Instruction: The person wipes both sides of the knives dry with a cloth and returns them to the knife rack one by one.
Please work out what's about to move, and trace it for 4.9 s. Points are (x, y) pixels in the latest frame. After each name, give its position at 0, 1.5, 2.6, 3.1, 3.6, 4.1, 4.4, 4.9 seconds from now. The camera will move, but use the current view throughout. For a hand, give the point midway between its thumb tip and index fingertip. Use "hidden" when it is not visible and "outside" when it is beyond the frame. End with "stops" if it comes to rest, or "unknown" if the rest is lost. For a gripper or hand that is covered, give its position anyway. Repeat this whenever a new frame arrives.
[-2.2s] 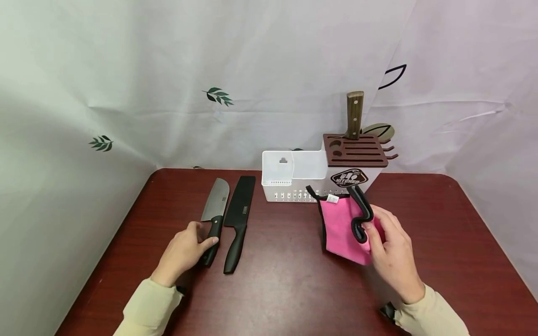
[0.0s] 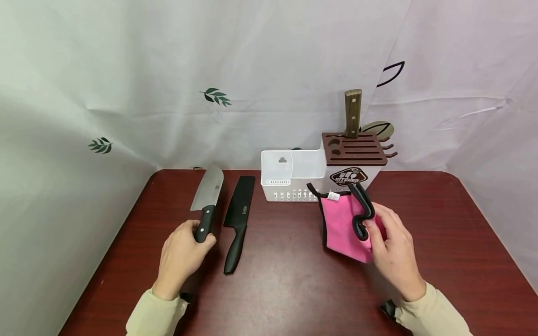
silver knife with black handle: (208, 206) (273, 209) (283, 231) (281, 232) (287, 225) (296, 220) (298, 221) (302, 221)
pink cloth with black trim: (348, 223) (316, 207) (292, 206) (286, 209) (294, 200) (311, 188) (319, 182) (329, 178)
left hand: (198, 232) (262, 240) (275, 248) (275, 247) (277, 250) (279, 252) (280, 254) (282, 256)
right hand: (365, 216) (333, 199) (296, 205) (279, 217) (288, 205) (306, 191) (314, 186) (326, 180)

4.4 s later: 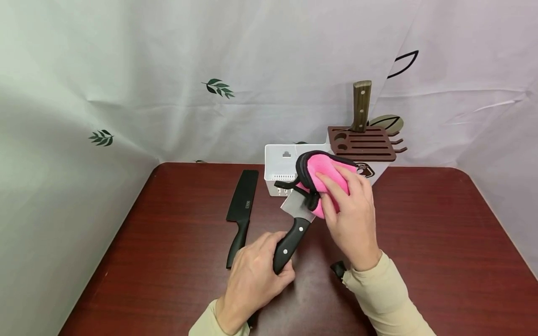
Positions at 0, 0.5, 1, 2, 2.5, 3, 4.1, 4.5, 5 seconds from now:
pink cloth with black trim: (324, 179) (335, 175) (342, 173) (321, 188) (310, 194) (307, 195) (310, 191) (311, 190) (317, 187)
right hand: (320, 183) (332, 177) (341, 176) (319, 193) (308, 201) (303, 203) (304, 198) (306, 196) (311, 192)

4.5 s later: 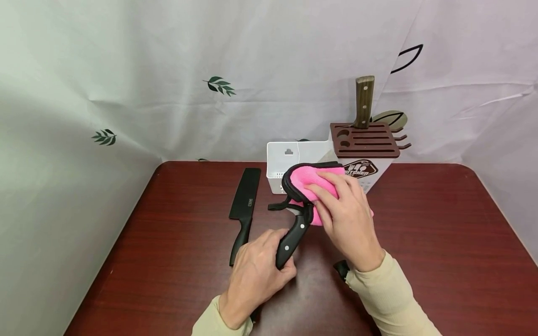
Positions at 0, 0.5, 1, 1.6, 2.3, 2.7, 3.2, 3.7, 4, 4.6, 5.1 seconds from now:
silver knife with black handle: (303, 215) (304, 216) (307, 217) (308, 217) (311, 217) (311, 218) (306, 215) (302, 211) (299, 208) (292, 202) (290, 201)
pink cloth with black trim: (314, 188) (319, 185) (324, 182) (336, 175) (348, 171) (351, 170) (349, 172) (341, 175) stops
left hand: (285, 248) (286, 249) (287, 250) (288, 252) (290, 252) (290, 253) (286, 251) (284, 247) (282, 244) (278, 238) (277, 236)
right hand: (308, 194) (314, 190) (319, 184) (334, 177) (348, 171) (354, 170) (353, 172) (345, 177) (340, 179) (344, 178) (349, 176)

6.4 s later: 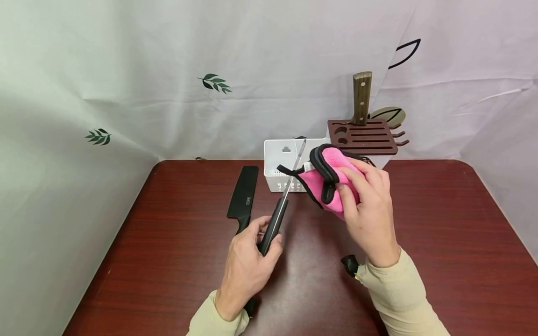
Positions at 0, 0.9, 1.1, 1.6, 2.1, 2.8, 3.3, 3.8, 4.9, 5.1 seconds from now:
pink cloth with black trim: (330, 177) (309, 190) (303, 194) (298, 197) (302, 191) (306, 183) (310, 180) (317, 179) (316, 182) (313, 184)
left hand: (273, 230) (271, 231) (271, 231) (273, 232) (276, 237) (275, 241) (277, 241) (279, 243) (276, 241) (273, 242)
right hand: (337, 176) (310, 191) (304, 195) (296, 200) (299, 191) (302, 177) (308, 173) (318, 167) (321, 171) (316, 173)

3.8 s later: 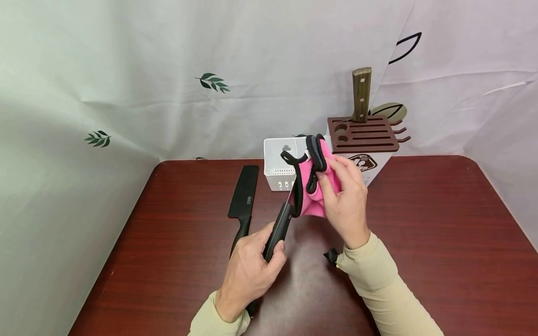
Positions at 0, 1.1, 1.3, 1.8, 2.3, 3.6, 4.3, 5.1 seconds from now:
silver knife with black handle: (288, 203) (285, 203) (282, 201) (278, 199) (279, 199) (278, 201) (283, 199) (288, 203)
pink cloth with black trim: (317, 177) (316, 180) (312, 183) (308, 192) (310, 195) (307, 205) (306, 195) (315, 183)
right hand: (318, 166) (321, 170) (316, 172) (310, 181) (311, 184) (304, 196) (306, 185) (317, 172)

